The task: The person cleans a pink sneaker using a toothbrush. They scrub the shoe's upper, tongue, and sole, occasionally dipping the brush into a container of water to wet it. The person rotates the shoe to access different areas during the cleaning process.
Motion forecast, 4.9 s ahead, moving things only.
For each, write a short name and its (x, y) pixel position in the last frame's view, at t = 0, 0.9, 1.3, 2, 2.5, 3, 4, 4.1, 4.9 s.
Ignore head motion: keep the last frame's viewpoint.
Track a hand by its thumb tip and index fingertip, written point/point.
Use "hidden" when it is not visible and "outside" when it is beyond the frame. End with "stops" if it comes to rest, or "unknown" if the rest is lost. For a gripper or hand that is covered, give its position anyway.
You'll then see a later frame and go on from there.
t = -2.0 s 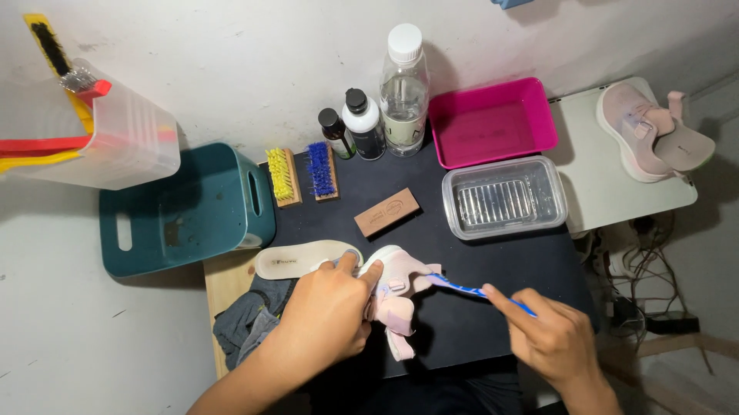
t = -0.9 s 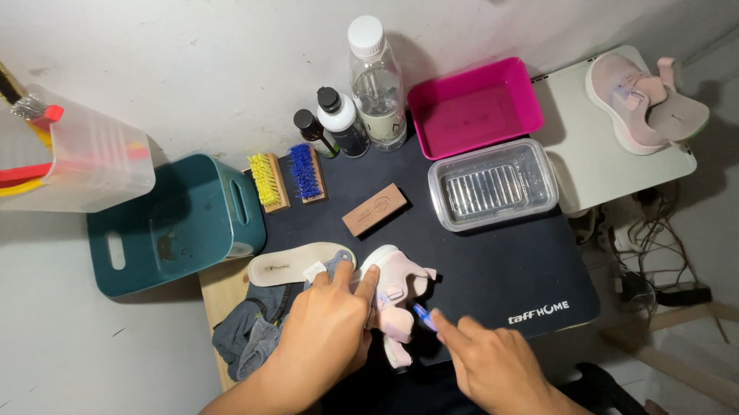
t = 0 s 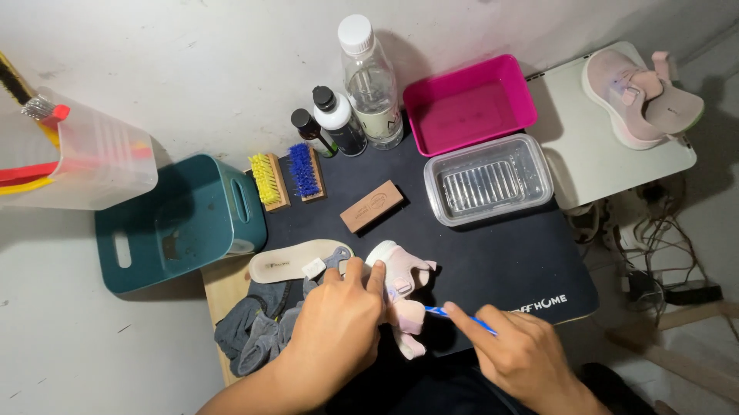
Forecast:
pink sneaker: (398, 290) (388, 293) (398, 273) (414, 258) (413, 249) (403, 252) (361, 278) (361, 274) (360, 296)
blue toothbrush: (448, 315) (459, 306) (443, 309) (474, 298) (483, 299) (467, 287) (460, 303) (466, 306) (446, 330)
left hand: (363, 316)/(372, 268) (353, 322)/(367, 273) (391, 274)/(394, 240) (413, 238)/(428, 196) (410, 225)/(425, 183) (397, 227)/(414, 185) (341, 259)/(360, 208) (342, 258)/(361, 208) (339, 281)/(360, 221)
right hand: (491, 320)/(453, 300) (481, 317)/(468, 297) (457, 320)/(449, 316) (483, 306)/(482, 302) (522, 312)/(480, 285) (490, 302)/(467, 285) (508, 335)/(461, 295) (520, 344)/(469, 299) (478, 348)/(444, 318)

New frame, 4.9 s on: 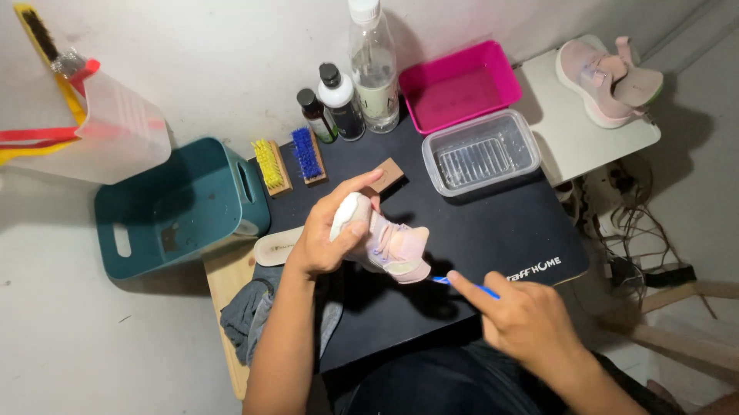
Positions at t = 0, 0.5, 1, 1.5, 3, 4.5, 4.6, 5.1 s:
pink sneaker: (380, 240) (373, 234) (374, 225) (373, 224) (388, 235) (383, 231) (380, 221) (392, 227)
blue toothbrush: (456, 282) (444, 267) (447, 240) (471, 210) (448, 275) (459, 294) (454, 286) (423, 262)
left hand: (361, 223)/(376, 171) (356, 220)/(374, 169) (355, 200)/(368, 156) (362, 192)/(375, 158) (376, 209)/(390, 171) (355, 247)/(365, 194) (349, 240)/(354, 188) (374, 241)/(375, 219)
right hand: (488, 296)/(454, 271) (472, 286)/(437, 265) (482, 254)/(453, 236) (511, 232)/(470, 212) (481, 287)/(450, 268) (481, 307)/(459, 289) (480, 299)/(459, 278) (453, 292)/(425, 258)

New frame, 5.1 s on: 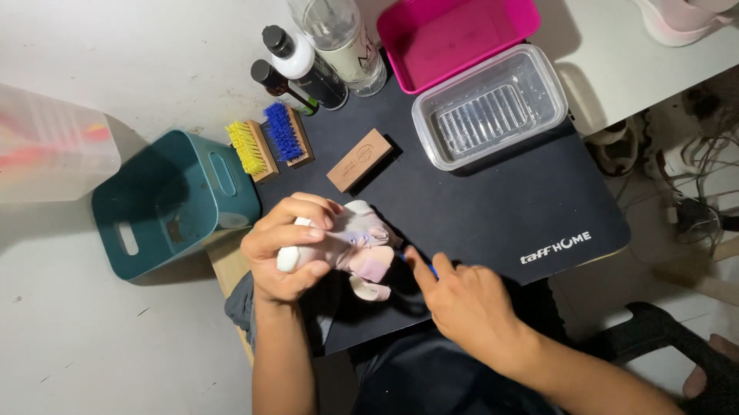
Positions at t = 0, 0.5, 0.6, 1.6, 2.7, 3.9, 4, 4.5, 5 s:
pink sneaker: (344, 244) (330, 237) (323, 233) (335, 243) (309, 237) (308, 245) (307, 241) (316, 247) (307, 254)
blue toothbrush: (413, 258) (406, 262) (413, 261) (429, 279) (393, 277) (408, 296) (420, 275) (409, 266) (395, 278)
left hand: (324, 263)/(321, 239) (312, 241)/(303, 224) (307, 238)/(298, 223) (313, 237)/(306, 223) (294, 237)/(285, 220) (283, 243)/(278, 227) (286, 246)/(280, 229) (306, 252)/(300, 232) (301, 256)/(298, 240)
right hand: (448, 291)/(415, 254) (445, 290)/(414, 252) (452, 286)/(420, 251) (463, 305)/(433, 267) (412, 288)/(391, 275) (424, 303)/(405, 282) (442, 294)/(418, 275) (430, 276)/(408, 258) (414, 289)/(397, 272)

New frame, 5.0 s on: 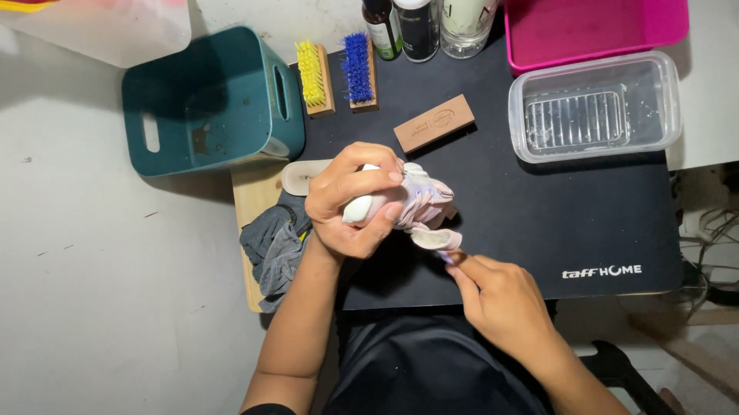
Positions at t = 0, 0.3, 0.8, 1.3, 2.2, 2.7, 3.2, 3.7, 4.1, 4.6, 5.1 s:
pink sneaker: (404, 203) (404, 211) (393, 212) (368, 214) (355, 236) (350, 252) (338, 243) (343, 250) (350, 241) (354, 231) (374, 217)
blue toothbrush: (446, 256) (458, 254) (434, 273) (454, 282) (460, 292) (459, 273) (438, 256) (423, 266) (428, 261) (417, 263) (414, 282)
left hand: (396, 203)/(399, 185) (396, 209)/(400, 187) (383, 209)/(386, 188) (354, 218)/(357, 197) (334, 233)/(337, 206) (333, 249)/(336, 221) (326, 252)/(330, 221) (329, 254)/(334, 223) (335, 250)/(339, 220) (331, 237)/(338, 208) (339, 212)/(344, 192)
right hand: (464, 273)/(449, 250) (471, 267)/(459, 250) (446, 286)/(438, 269) (462, 301)/(452, 279) (465, 308)/(457, 288) (462, 293)/(456, 272) (449, 284)/(444, 268) (430, 281)/(423, 267) (434, 281)/(428, 263) (428, 283)/(424, 267) (425, 297)/(421, 276)

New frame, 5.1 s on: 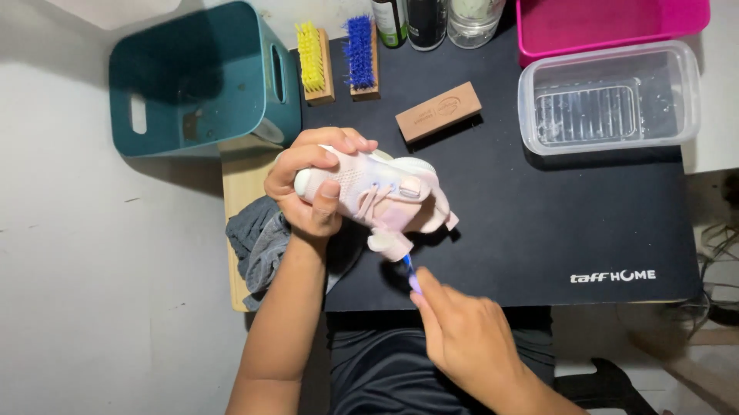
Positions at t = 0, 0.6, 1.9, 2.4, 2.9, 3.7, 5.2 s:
pink sneaker: (375, 193) (386, 182) (375, 201) (372, 192) (372, 209) (366, 200) (356, 194)
blue toothbrush: (413, 278) (455, 290) (452, 289) (439, 313) (420, 292) (458, 257) (444, 272)
left hand: (336, 183)/(343, 164) (365, 180)/(344, 165) (359, 188)/(334, 181) (358, 185)/(330, 178) (350, 194)/(329, 183) (352, 187)/(334, 173) (337, 179)/(317, 171)
right hand: (425, 295)/(421, 272) (464, 307)/(452, 286) (457, 307)/(447, 285) (451, 327)/(438, 308) (426, 309)/(412, 289) (462, 278)/(451, 269) (450, 291)/(440, 274)

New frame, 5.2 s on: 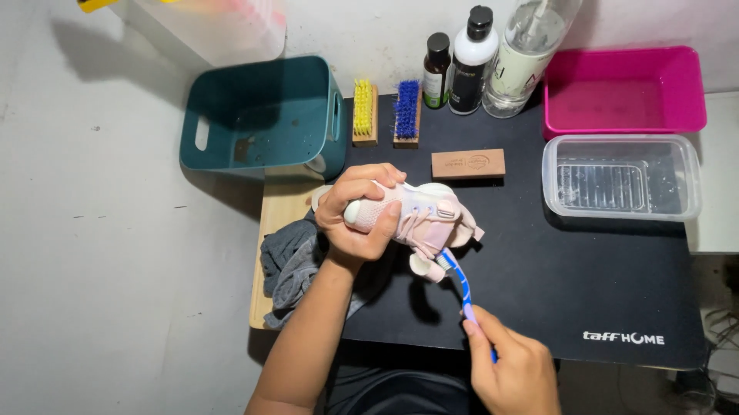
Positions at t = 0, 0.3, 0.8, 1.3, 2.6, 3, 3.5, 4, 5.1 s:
pink sneaker: (411, 218) (412, 223) (411, 216) (410, 223) (388, 229) (375, 216) (401, 222) (402, 228) (401, 228)
blue toothbrush: (468, 304) (433, 310) (433, 284) (437, 285) (435, 301) (451, 313) (472, 270) (484, 259) (481, 265)
left hand: (396, 203)/(382, 195) (395, 204)/(382, 198) (395, 208)/(379, 199) (400, 213)/(383, 200) (361, 201)/(363, 186) (342, 188)/(339, 178) (391, 207)/(374, 197) (404, 220)/(384, 209) (408, 229)/(387, 218)
right hand: (473, 322)/(464, 306) (438, 329)/(436, 314) (444, 305)/(438, 286) (447, 297)/(439, 294) (442, 314)/(434, 341) (457, 329)/(449, 349) (475, 288)/(477, 283) (483, 286)/(493, 290) (484, 287)/(499, 296)

